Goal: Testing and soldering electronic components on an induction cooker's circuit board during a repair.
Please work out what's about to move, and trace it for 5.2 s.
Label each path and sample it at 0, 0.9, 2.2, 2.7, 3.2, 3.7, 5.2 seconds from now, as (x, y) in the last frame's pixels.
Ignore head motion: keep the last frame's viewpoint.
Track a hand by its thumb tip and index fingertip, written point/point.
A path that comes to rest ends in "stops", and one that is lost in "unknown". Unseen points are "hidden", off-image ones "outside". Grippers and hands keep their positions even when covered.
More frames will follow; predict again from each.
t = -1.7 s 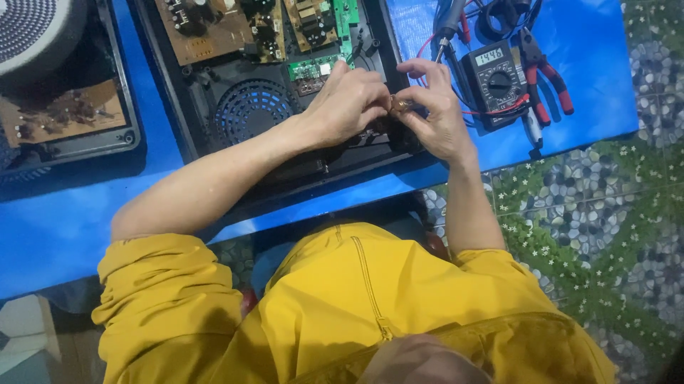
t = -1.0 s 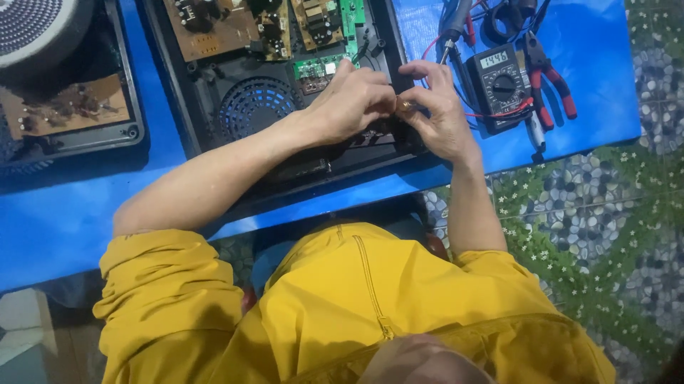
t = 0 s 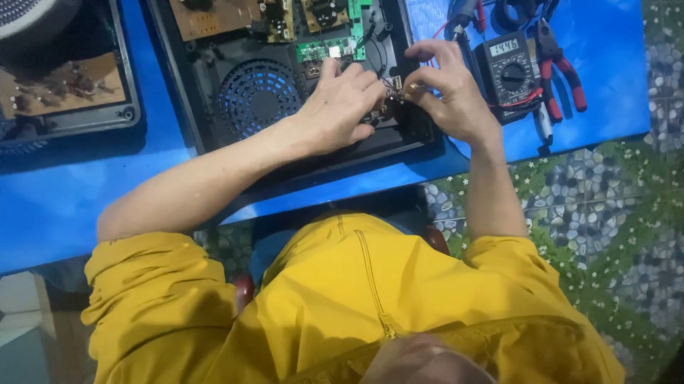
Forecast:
clear-handled tester screwdriver: (408, 91) (401, 90) (394, 90) (395, 90) (399, 86) (402, 83) (397, 82)
left hand: (371, 130)/(374, 103) (380, 104)/(384, 86) (385, 88)/(376, 98) (382, 84)/(375, 92) (384, 89)/(382, 91) (386, 96)/(386, 95) (383, 90)/(382, 93)
right hand: (406, 89)/(410, 91) (401, 87)/(401, 93) (397, 92)/(399, 93) (398, 90)/(394, 89) (400, 87)/(401, 92) (401, 88)/(399, 92) (388, 96)/(391, 93)

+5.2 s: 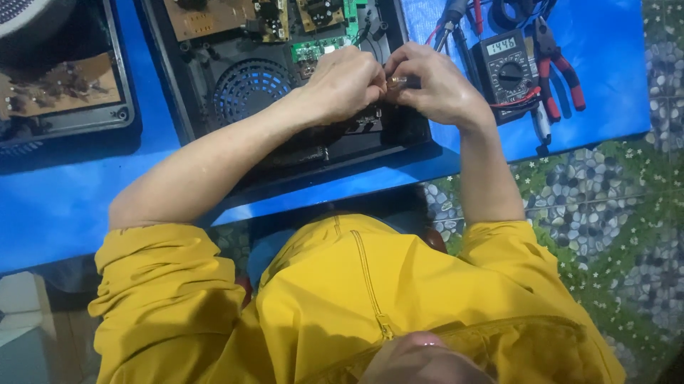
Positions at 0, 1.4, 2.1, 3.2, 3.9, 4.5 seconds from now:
clear-handled tester screwdriver: (395, 82) (389, 101) (402, 99) (389, 104) (509, 70) (429, 21)
left hand: (382, 90)/(380, 93) (378, 94)/(376, 97) (385, 108)/(387, 103) (376, 101)/(381, 80) (372, 102)/(381, 82) (338, 62)/(341, 46)
right hand: (387, 96)/(389, 93) (389, 107)/(392, 102) (394, 102)/(399, 101) (391, 99)/(395, 95) (482, 60)/(467, 51) outside/(435, 6)

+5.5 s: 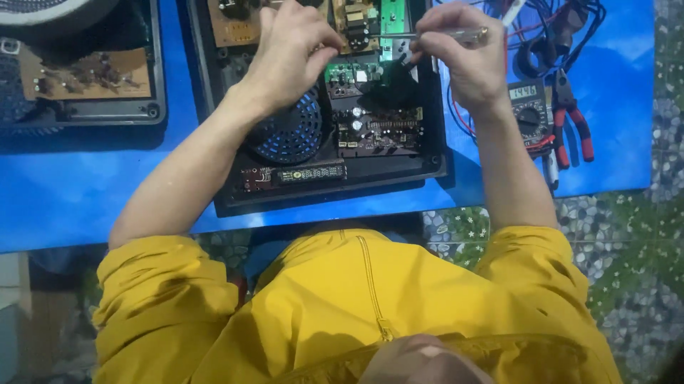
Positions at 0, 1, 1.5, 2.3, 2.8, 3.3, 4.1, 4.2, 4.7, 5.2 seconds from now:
clear-handled tester screwdriver: (438, 36) (484, 39) (503, 40) stops
white and grey soldering iron: (509, 15) (502, 25) (533, 6) (465, 12) (459, 35) (451, 34) stops
left hand: (337, 48)/(339, 46) (336, 51)/(337, 49) (334, 40)/(332, 39) (335, 50)/(335, 47) (338, 59)/(345, 42) (335, 65)/(348, 45) stops
right hand: (427, 32)/(425, 30) (498, 20)/(510, 46) outside/(543, 1) (456, 11)/(445, 11) (427, 42)/(434, 33) (416, 45)/(422, 36) stops

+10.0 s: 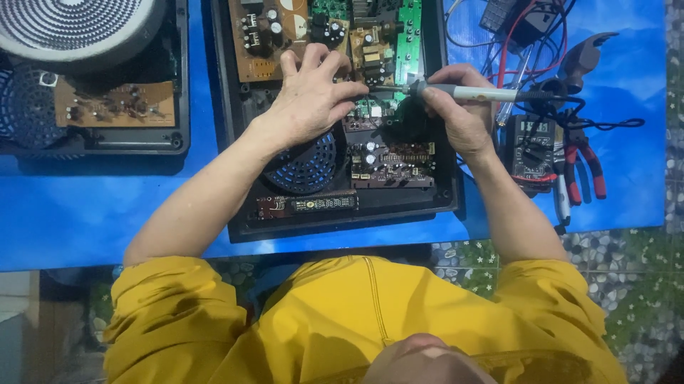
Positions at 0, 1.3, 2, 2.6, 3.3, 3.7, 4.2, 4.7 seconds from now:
white and grey soldering iron: (464, 93) (468, 94) (462, 94) (462, 94) (476, 93) (464, 94) (507, 49) (491, 58)
left hand: (352, 108)/(366, 88) (352, 106)/(365, 89) (353, 107)/(365, 89) (353, 107)/(365, 90) (353, 100)/(358, 80) (353, 103)/(364, 87) (343, 46)/(343, 32) (373, 26)/outside
right hand: (425, 89)/(431, 83) (428, 88)/(435, 84) (423, 91)/(430, 85) (422, 89)/(429, 85) (436, 86)/(443, 82) (426, 89)/(431, 83) (489, 34)/(478, 34) (465, 34)/(462, 24)

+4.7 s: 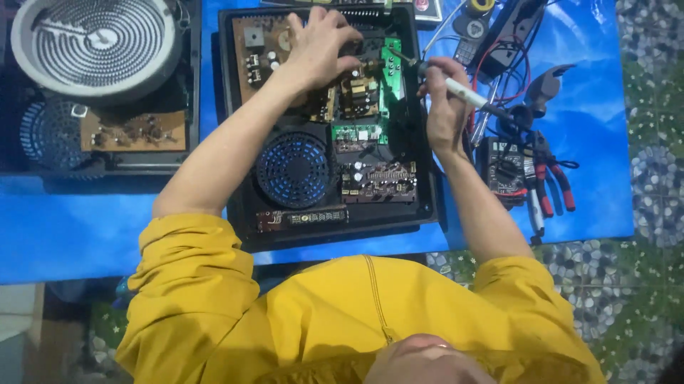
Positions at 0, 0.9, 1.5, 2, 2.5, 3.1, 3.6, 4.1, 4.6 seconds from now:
white and grey soldering iron: (455, 89) (453, 89) (459, 87) (452, 95) (441, 104) (468, 84) (468, 81) (472, 93) (440, 99)
left hand: (358, 61)/(358, 37) (374, 38)/(375, 28) (369, 45)/(393, 44) unknown
right hand: (432, 69)/(430, 61) (431, 72)/(430, 70) (437, 71)/(435, 68) (425, 82)/(423, 82) (416, 88)/(416, 91) (442, 71)/(439, 73) (442, 71)/(438, 69) (447, 77)/(439, 71) (420, 87)/(412, 82)

